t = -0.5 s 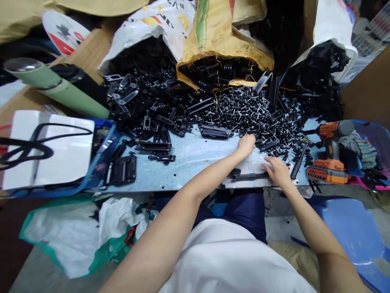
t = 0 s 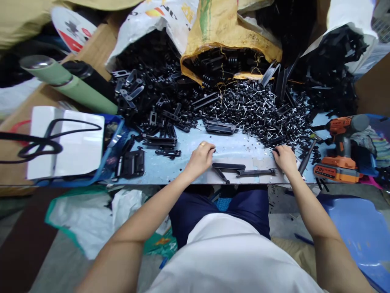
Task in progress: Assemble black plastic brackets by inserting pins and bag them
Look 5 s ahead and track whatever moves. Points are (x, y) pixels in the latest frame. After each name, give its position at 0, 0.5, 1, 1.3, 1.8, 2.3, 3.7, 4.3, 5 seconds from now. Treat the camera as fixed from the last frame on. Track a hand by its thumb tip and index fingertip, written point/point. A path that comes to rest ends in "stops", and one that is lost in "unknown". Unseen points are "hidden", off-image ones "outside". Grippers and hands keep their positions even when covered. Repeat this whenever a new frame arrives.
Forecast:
black plastic folding bracket: (232, 168) (232, 168) (231, 167) (236, 167) (242, 169) (246, 219) (219, 139) stops
black plastic hinged bracket bar: hidden hidden hidden hidden hidden hidden (232, 154) (234, 162) (231, 168)
short black plastic link: hidden hidden hidden hidden hidden hidden (202, 145) (221, 158) (218, 166)
black forked plastic arm: (256, 173) (256, 173) (256, 173) (256, 173) (249, 170) (247, 234) hidden hidden hidden
left hand: (213, 149)/(217, 149) (209, 163)/(216, 162) (212, 166)/(218, 163) (227, 172)/(230, 164) (238, 175)/(237, 163) (218, 213)/(240, 201) (208, 146)/(204, 141) (223, 158)/(225, 149) (220, 164)/(221, 152)
right hand: (274, 151)/(273, 151) (269, 150)/(267, 148) (246, 163)/(245, 167) (245, 165)/(244, 169) (246, 175)/(249, 166) (254, 197)/(237, 194) (229, 160)/(229, 151) (232, 148)/(224, 140) (251, 145)/(249, 135)

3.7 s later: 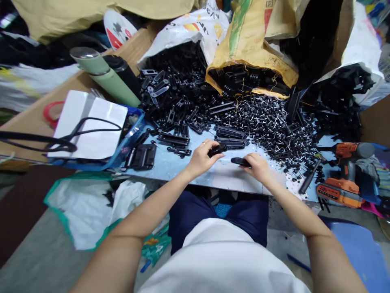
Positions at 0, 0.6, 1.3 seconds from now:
black plastic hinged bracket bar: (241, 162) (243, 170) (238, 176)
short black plastic link: (216, 150) (231, 165) (227, 172)
left hand: (222, 151)/(218, 146) (234, 165)/(236, 157) (229, 170)/(231, 159)
right hand: (238, 167)/(238, 159) (244, 157)/(236, 148) (260, 156)/(259, 147)

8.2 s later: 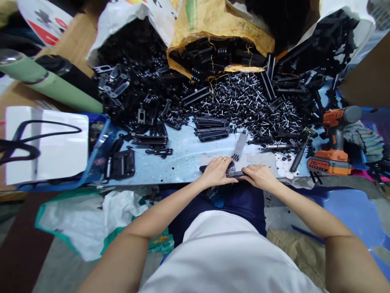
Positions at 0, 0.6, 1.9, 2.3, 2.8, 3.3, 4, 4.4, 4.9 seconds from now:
black plastic hinged bracket bar: (231, 171) (229, 173) (220, 167) (220, 167) (222, 169) (217, 168) (225, 182) (233, 199) (214, 142)
short black plastic link: (204, 169) (202, 171) (209, 179) (209, 179) (209, 179) (207, 177) hidden hidden hidden
black plastic hinged bracket bar: hidden hidden hidden hidden hidden hidden (258, 84) (258, 84) (264, 77)
black forked plastic arm: (239, 174) (234, 175) (232, 177) (232, 177) (232, 177) (232, 177) (227, 185) (200, 215) hidden
left hand: (238, 182)/(233, 164) (235, 179)/(229, 167) (238, 134)/(238, 135) (226, 124)/(229, 124) (241, 129)/(241, 131) (197, 164)/(201, 161) (223, 171)/(219, 175) (216, 207)/(234, 179) (204, 132)/(205, 126)
right hand: (240, 177)/(243, 173) (238, 175)/(242, 173) (247, 136)/(243, 134) (239, 164)/(236, 165) (235, 168)/(231, 166) (235, 168)/(234, 168) (243, 184)/(252, 178) (223, 166)/(216, 157) (262, 83)/(264, 77)

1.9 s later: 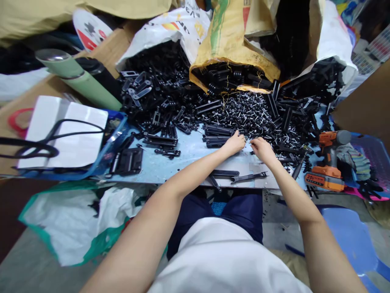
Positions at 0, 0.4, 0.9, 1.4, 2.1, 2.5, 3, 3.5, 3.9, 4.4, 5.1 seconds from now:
black plastic hinged bracket bar: (225, 174) (225, 174) (226, 175) (222, 173) (230, 187) (241, 201) (221, 149) (216, 152) stops
black plastic hinged bracket bar: hidden hidden hidden hidden (269, 105) (269, 105) (270, 99) (244, 142) (227, 167) (223, 156) (224, 172)
short black plastic link: hidden hidden hidden hidden hidden hidden hidden (191, 129) (214, 161) (218, 161) (214, 162)
black forked plastic arm: (250, 177) (250, 177) (250, 177) (250, 177) (241, 185) (240, 195) hidden hidden hidden hidden hidden
left hand: (243, 144)/(242, 145) (234, 135)/(236, 135) (246, 141)/(246, 142) (205, 168)/(208, 166) (230, 176)/(224, 181) (227, 207)/(242, 183) (213, 140)/(214, 134) (190, 127)/(193, 125) (217, 163)/(219, 161) (220, 162)/(223, 152) (224, 175)/(231, 166)
right hand: (251, 147)/(248, 145) (242, 172)/(239, 173) (238, 176)/(235, 173) (239, 175)/(237, 176) (248, 190)/(254, 186) (231, 171)/(223, 163) (267, 103)/(269, 99) (240, 140)/(242, 137) (232, 172)/(233, 163) (227, 162)/(221, 150) (266, 147)/(264, 144)

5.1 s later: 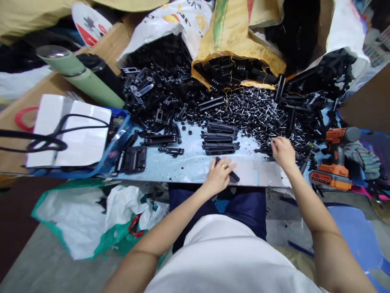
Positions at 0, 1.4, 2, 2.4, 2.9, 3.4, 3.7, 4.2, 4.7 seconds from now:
black plastic hinged bracket bar: (229, 172) (237, 174) (237, 174) (237, 174) (237, 174) (233, 168) (228, 168) (225, 170) (229, 171)
short black plastic link: (218, 161) (210, 170) (208, 171) (208, 170) (208, 171) (213, 170) stops
black forked plastic arm: hidden (243, 179) (242, 179) (243, 179) (242, 178) (242, 169) (241, 169) (247, 171) (249, 171)
small hammer with black handle: (302, 167) (302, 167) (302, 167) (302, 167) (302, 167) (302, 167) (302, 167) (302, 167) (313, 160)
left hand: (228, 174)/(235, 165) (237, 177)/(236, 169) (238, 183)/(234, 166) (239, 184)/(235, 166) (239, 183)/(234, 166) (235, 170)/(235, 161) (219, 172)/(220, 166) (243, 189)/(246, 172) (259, 190)/(261, 173)
right hand: (270, 146)/(268, 143) (245, 182)/(248, 178) (245, 181)/(248, 177) (245, 181)/(250, 177) (246, 178)/(249, 174) (245, 172)/(248, 172) (245, 170)/(248, 171) (250, 169)/(252, 164) (303, 165)/(305, 167)

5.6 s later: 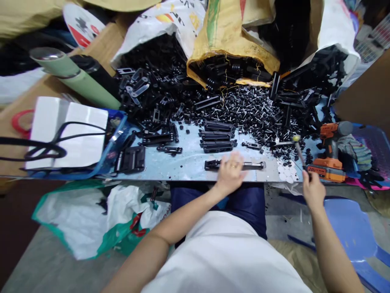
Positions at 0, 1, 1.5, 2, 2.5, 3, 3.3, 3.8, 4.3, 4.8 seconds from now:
black plastic hinged bracket bar: (224, 165) (236, 171) (241, 172) (238, 167) (234, 166) (234, 166) (235, 166) (243, 170) (250, 220) (222, 159)
short black plastic link: (211, 165) (207, 168) (217, 171) (227, 174) (227, 174) (227, 174) (227, 174) hidden hidden hidden
black forked plastic arm: (250, 165) (251, 171) (251, 173) (253, 173) (253, 173) (253, 173) (253, 173) (253, 173) (263, 230) hidden
left hand: (245, 172)/(243, 160) (238, 177)/(235, 165) (257, 158)/(260, 155) (236, 153)/(234, 153) (223, 161)/(218, 162) (222, 162)/(221, 161) (221, 163)/(219, 158) (242, 177)/(241, 164) (227, 201)/(240, 203) (224, 166)/(225, 159)
right hand: (303, 172)/(303, 176) (246, 171)/(249, 169) (256, 175)/(258, 171) (251, 139)/(249, 138) (244, 142)/(244, 139) (249, 163)/(252, 165) (252, 165)/(250, 170) (249, 177)/(251, 169) (251, 196)/(235, 198) (219, 113)/(216, 108)

